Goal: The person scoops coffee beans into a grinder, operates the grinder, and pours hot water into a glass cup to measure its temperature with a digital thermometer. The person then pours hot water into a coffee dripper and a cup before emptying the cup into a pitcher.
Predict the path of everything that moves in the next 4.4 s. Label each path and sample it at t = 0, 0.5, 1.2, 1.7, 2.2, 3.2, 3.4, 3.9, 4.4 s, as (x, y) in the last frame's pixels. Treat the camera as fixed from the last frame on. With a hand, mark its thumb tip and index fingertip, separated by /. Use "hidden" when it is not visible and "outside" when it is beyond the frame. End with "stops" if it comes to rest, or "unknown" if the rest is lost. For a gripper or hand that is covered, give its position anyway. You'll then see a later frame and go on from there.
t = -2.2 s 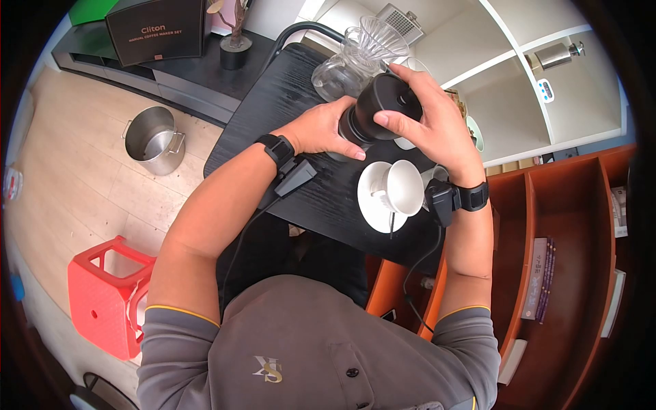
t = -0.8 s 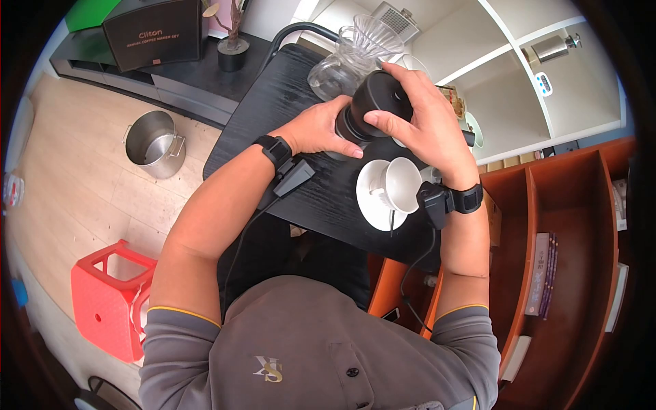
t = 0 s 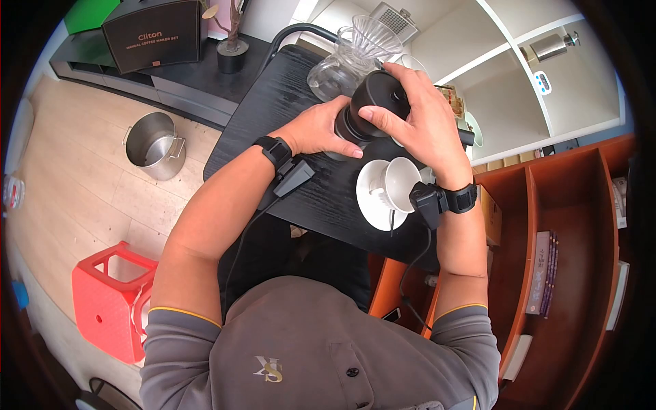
right hand: (368, 116)/(391, 65) (378, 119)/(392, 63) (374, 119)/(396, 65) (387, 123)/(396, 62) (373, 121)/(399, 62) (386, 128)/(392, 60) (381, 124)/(392, 62) (375, 128)/(388, 63) (375, 122)/(394, 62)

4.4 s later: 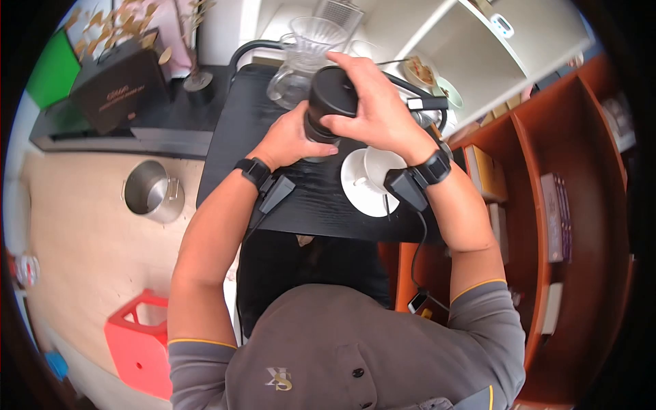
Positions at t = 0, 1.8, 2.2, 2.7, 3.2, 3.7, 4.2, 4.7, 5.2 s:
black digital probe thermometer: (427, 104) (483, 115) (476, 139) (458, 140) (457, 138) (463, 138) (463, 143) (465, 140) (453, 143)
left hand: (335, 151)/(323, 110) (203, 98)/(203, 99) (200, 84)/(194, 79) unknown
right hand: (332, 117)/(332, 55) (488, 112)/(484, 103) (476, 133)/(475, 129) (453, 136)/(450, 135) (456, 126)/(449, 124) (465, 130)/(454, 134) (474, 126)/(465, 123) (481, 127)/(469, 121) (455, 135)/(451, 133)

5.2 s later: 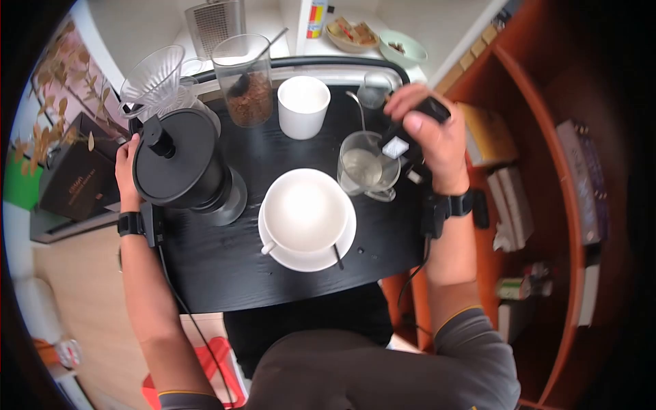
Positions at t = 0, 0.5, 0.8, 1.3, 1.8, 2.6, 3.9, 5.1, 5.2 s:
black digital probe thermometer: (410, 131) (420, 123) (424, 123) (422, 119) (423, 122) (420, 126) stops
right hand: (406, 119)/(401, 115) (412, 118)/(388, 103) (418, 114)/(389, 101) (422, 109)/(391, 99) (420, 113)/(390, 101) (419, 117)/(385, 105) (412, 113)/(384, 102) stops

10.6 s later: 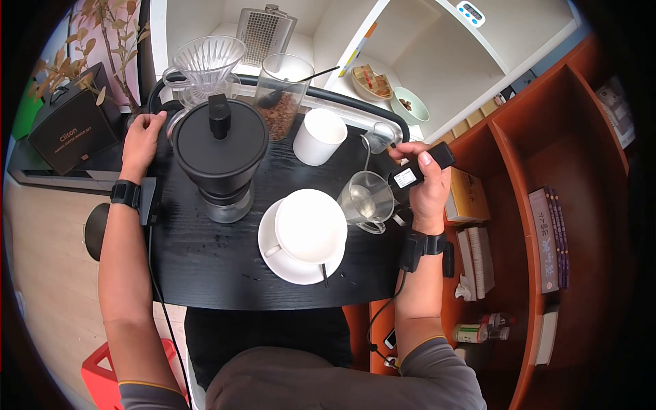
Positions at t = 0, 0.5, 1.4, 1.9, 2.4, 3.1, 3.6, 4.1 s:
right hand: (425, 154)/(402, 147) (428, 150)/(402, 146) (421, 151)/(396, 147) (418, 152)/(394, 148) (415, 152)/(392, 148) (408, 153)/(388, 148) (417, 153)/(392, 148) (427, 152)/(401, 145)

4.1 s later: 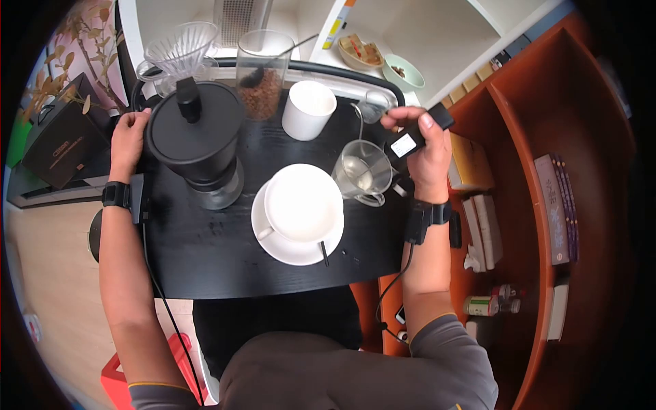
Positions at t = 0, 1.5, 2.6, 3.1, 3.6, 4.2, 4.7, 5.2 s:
black digital probe thermometer: (417, 134) (430, 135) (426, 134) (425, 134) (426, 134) (427, 134) (430, 133) (432, 131)
right hand: (422, 116)/(393, 111) (442, 116)/(408, 106) (435, 116)/(405, 108) (436, 115)/(405, 107) (435, 115)/(405, 109) (437, 115)/(406, 108) (440, 115)/(407, 108) (443, 114)/(410, 106)

